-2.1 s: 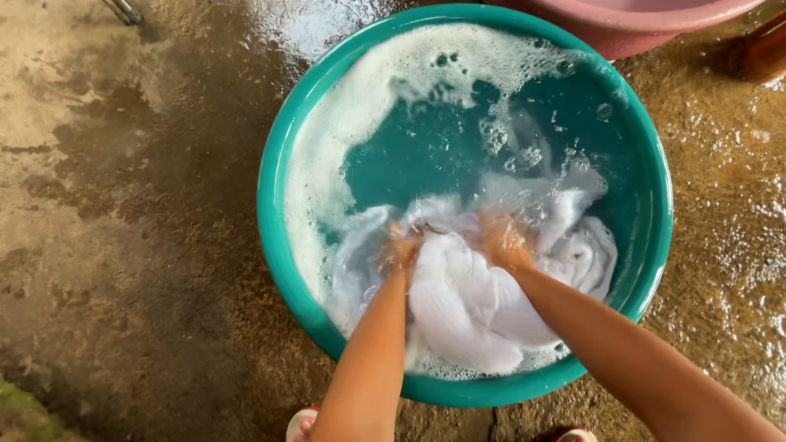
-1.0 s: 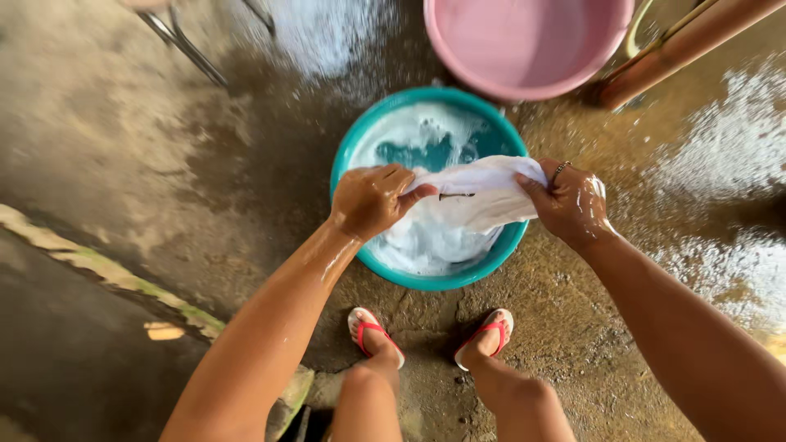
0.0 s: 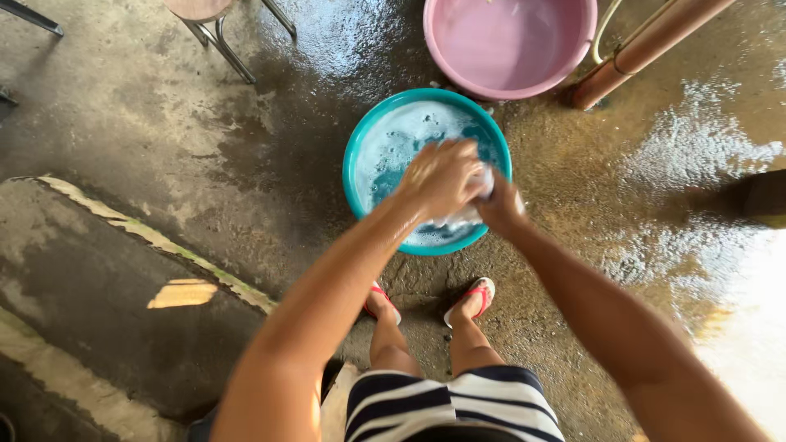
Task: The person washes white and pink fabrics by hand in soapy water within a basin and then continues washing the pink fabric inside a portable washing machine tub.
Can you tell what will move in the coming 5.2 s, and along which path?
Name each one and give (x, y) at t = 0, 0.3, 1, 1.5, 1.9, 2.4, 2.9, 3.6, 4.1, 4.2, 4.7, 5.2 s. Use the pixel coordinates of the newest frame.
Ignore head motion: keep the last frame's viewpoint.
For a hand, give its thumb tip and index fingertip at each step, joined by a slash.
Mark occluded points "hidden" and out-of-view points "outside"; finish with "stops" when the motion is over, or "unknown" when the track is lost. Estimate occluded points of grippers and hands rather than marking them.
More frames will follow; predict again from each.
white garment: (473, 196) (451, 221) (756, 115) (557, 163) (549, 144) (532, 62) (515, 123) (474, 151) (467, 146) (478, 118) outside outside
left hand: (486, 188)/(477, 174) (427, 221)/(421, 177) (510, 185)/(427, 166) (543, 114)/(459, 48) (562, 132)/(569, 16) (566, 92)/outside (583, 109)/(669, 20) (551, 54)/(542, 44) (523, 82)/(513, 57) (494, 103)/(496, 12) (526, 107)/(486, 15) (538, 90)/(505, 5)
right hand: (466, 192)/(470, 179) (475, 233)/(484, 229) outside (687, 172)/(697, 170) (518, 199)/(563, 105) (474, 128)/(499, 66) (499, 147)/(490, 99) (455, 109)/(482, 72) (454, 122)/(489, 95) (449, 108)/(509, 77) outside outside

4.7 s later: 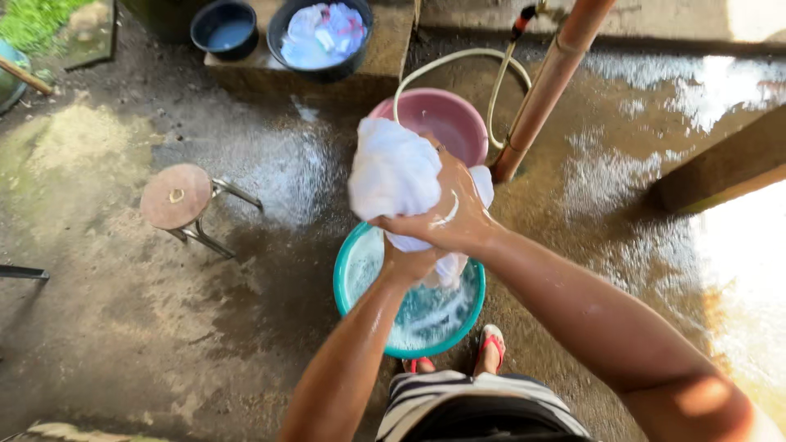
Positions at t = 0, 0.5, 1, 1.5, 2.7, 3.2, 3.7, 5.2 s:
white garment: (400, 184) (411, 184) (413, 150) (454, 143) (373, 132) (361, 129) (401, 139) (423, 151)
left hand: (458, 238)/(409, 192) (461, 225)/(418, 182) (443, 195)/(396, 147) (453, 199)/(412, 150) (441, 211)/(438, 192) (453, 157)/(435, 152) (454, 176)/(436, 160) (447, 189)/(426, 173)
right hand: (377, 224)/(394, 156) (391, 197)/(442, 132) (417, 236)/(403, 178) (409, 217)/(406, 190) (430, 176)/(417, 145) (468, 151)/(456, 162) (447, 198)/(431, 205) (370, 273)/(370, 268)

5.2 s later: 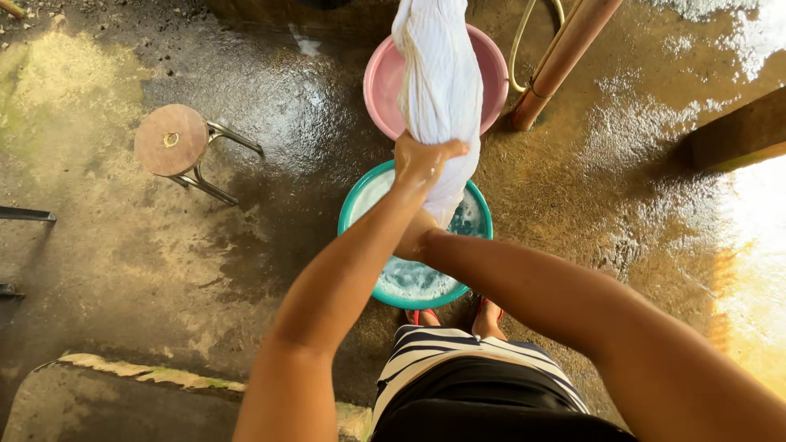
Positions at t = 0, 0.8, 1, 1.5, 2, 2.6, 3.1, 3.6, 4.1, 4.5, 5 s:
white garment: (438, 98) (397, 116) (393, 109) (440, 169) (451, 94) (455, 129) stops
long white fabric strip: hidden hidden hidden hidden hidden hidden hidden (415, 247) (411, 262) (406, 219) (404, 212)
left hand: (465, 146)/(441, 125) (419, 151)/(405, 123) (422, 165)/(395, 134) (431, 232)/(407, 194) (424, 196)/(402, 172) (430, 198)/(410, 180) (426, 211)/(406, 190) (398, 254)/(385, 232) (410, 265)/(405, 257) (398, 222)/(395, 223) (392, 217)/(391, 219)
right hand: (374, 236)/(375, 229) (460, 244)/(463, 226) (474, 181)/(488, 164) (442, 104)/(454, 98) (437, 62)/(449, 50) (454, 139)/(458, 131) (447, 188)/(442, 173) (435, 252)/(427, 233) (433, 288)/(437, 287) (422, 208)/(414, 207) (454, 170)/(451, 164)

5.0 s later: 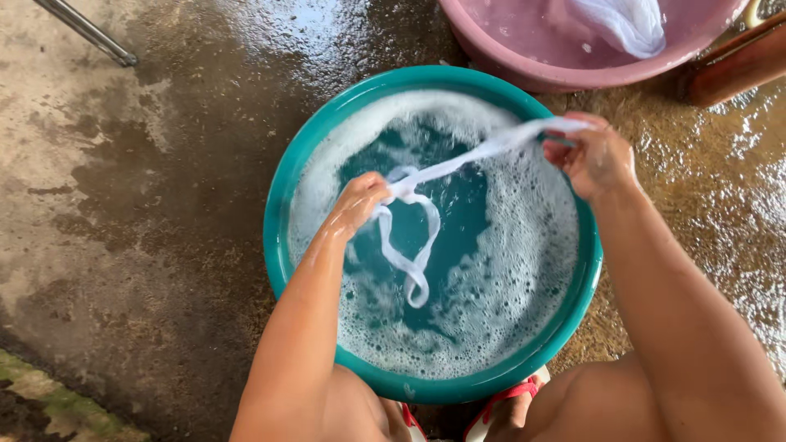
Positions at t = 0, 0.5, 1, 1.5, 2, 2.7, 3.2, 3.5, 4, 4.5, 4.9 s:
long white fabric strip: (418, 190) (432, 172) (474, 176) (511, 165) (456, 190) (492, 175) (460, 210) (451, 222) (453, 165) (443, 198) (471, 196)
left hand: (388, 191)/(386, 194) (430, 191)/(422, 173) (466, 176)/(454, 189) (442, 207)/(438, 210) (470, 179)/(467, 183) (486, 182)/(484, 168) (453, 170)/(438, 155) (444, 168)/(430, 156) (435, 188)/(446, 174) (418, 176)/(408, 155) (440, 200)/(433, 197)
right hand: (573, 132)/(569, 116) (502, 169)/(494, 157) (529, 150)/(510, 158) (706, 73)/(685, 87) (477, 188)/(475, 168) (481, 201)/(489, 145) (444, 249)/(452, 246) (458, 280)/(462, 247) (637, 16)/(583, 53) (473, 187)/(477, 170) (493, 257)/(504, 251)

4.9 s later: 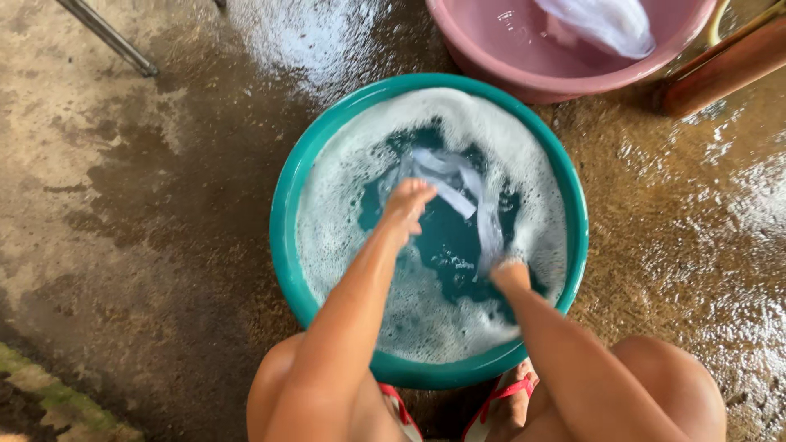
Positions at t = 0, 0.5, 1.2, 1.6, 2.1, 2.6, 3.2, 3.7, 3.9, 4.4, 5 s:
long white fabric strip: (464, 190) (429, 236) (444, 233) (441, 201) (463, 220) (452, 215) (451, 201) (464, 268) (409, 254) (434, 263) (439, 282)
left hand: (435, 189)/(429, 188) (447, 188)/(453, 195) (425, 211)/(420, 216) (455, 201)/(460, 214) (451, 177)/(454, 183) (438, 213)/(423, 212) (465, 208)/(466, 212) (435, 244)/(430, 245) (412, 202)/(433, 214) (450, 224)/(455, 222) (427, 251)/(423, 249)
right hand: (486, 252)/(496, 246) (433, 198)/(439, 231) (476, 245)/(496, 250) (438, 219)/(442, 221) (495, 175)/(495, 196) (489, 245)/(495, 256) (467, 200)/(467, 213) (458, 221)/(452, 215) (428, 289)/(412, 282) (460, 211)/(443, 219) (450, 234)/(453, 224)

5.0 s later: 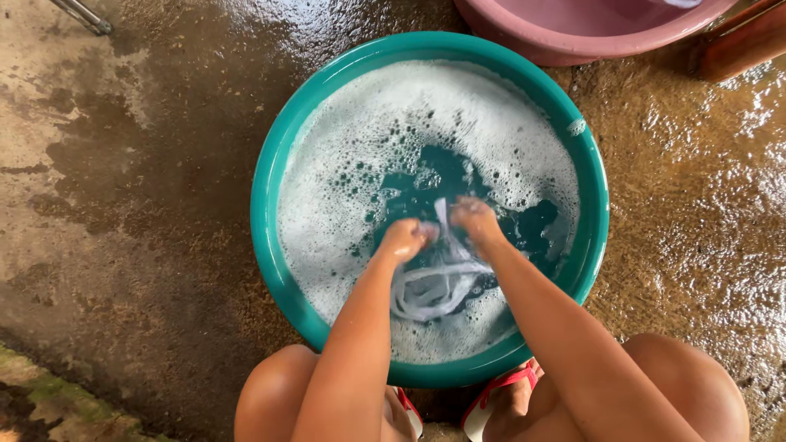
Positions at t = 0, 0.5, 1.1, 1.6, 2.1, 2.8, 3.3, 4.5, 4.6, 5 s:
long white fabric strip: (440, 270) (426, 269) (451, 248) (462, 232) (462, 207) (446, 234) (452, 216) (464, 183) (463, 180) (480, 158)
left hand: (426, 236)/(422, 234) (405, 204)/(404, 196) (430, 219)/(421, 204) (450, 199)/(453, 197) (445, 178)/(458, 191) (436, 198)/(431, 201) (442, 182)/(444, 191) (455, 158)/(462, 137) (448, 163)/(449, 140) (464, 159)/(468, 140)
right hand: (452, 218)/(455, 206) (422, 251)/(429, 246) (470, 208)/(468, 203) (417, 232)/(423, 240) (449, 195)/(448, 200) (460, 210)/(467, 220) (486, 143)/(499, 169) (460, 175)/(457, 156) (474, 160)/(474, 147) (466, 195)/(460, 134)

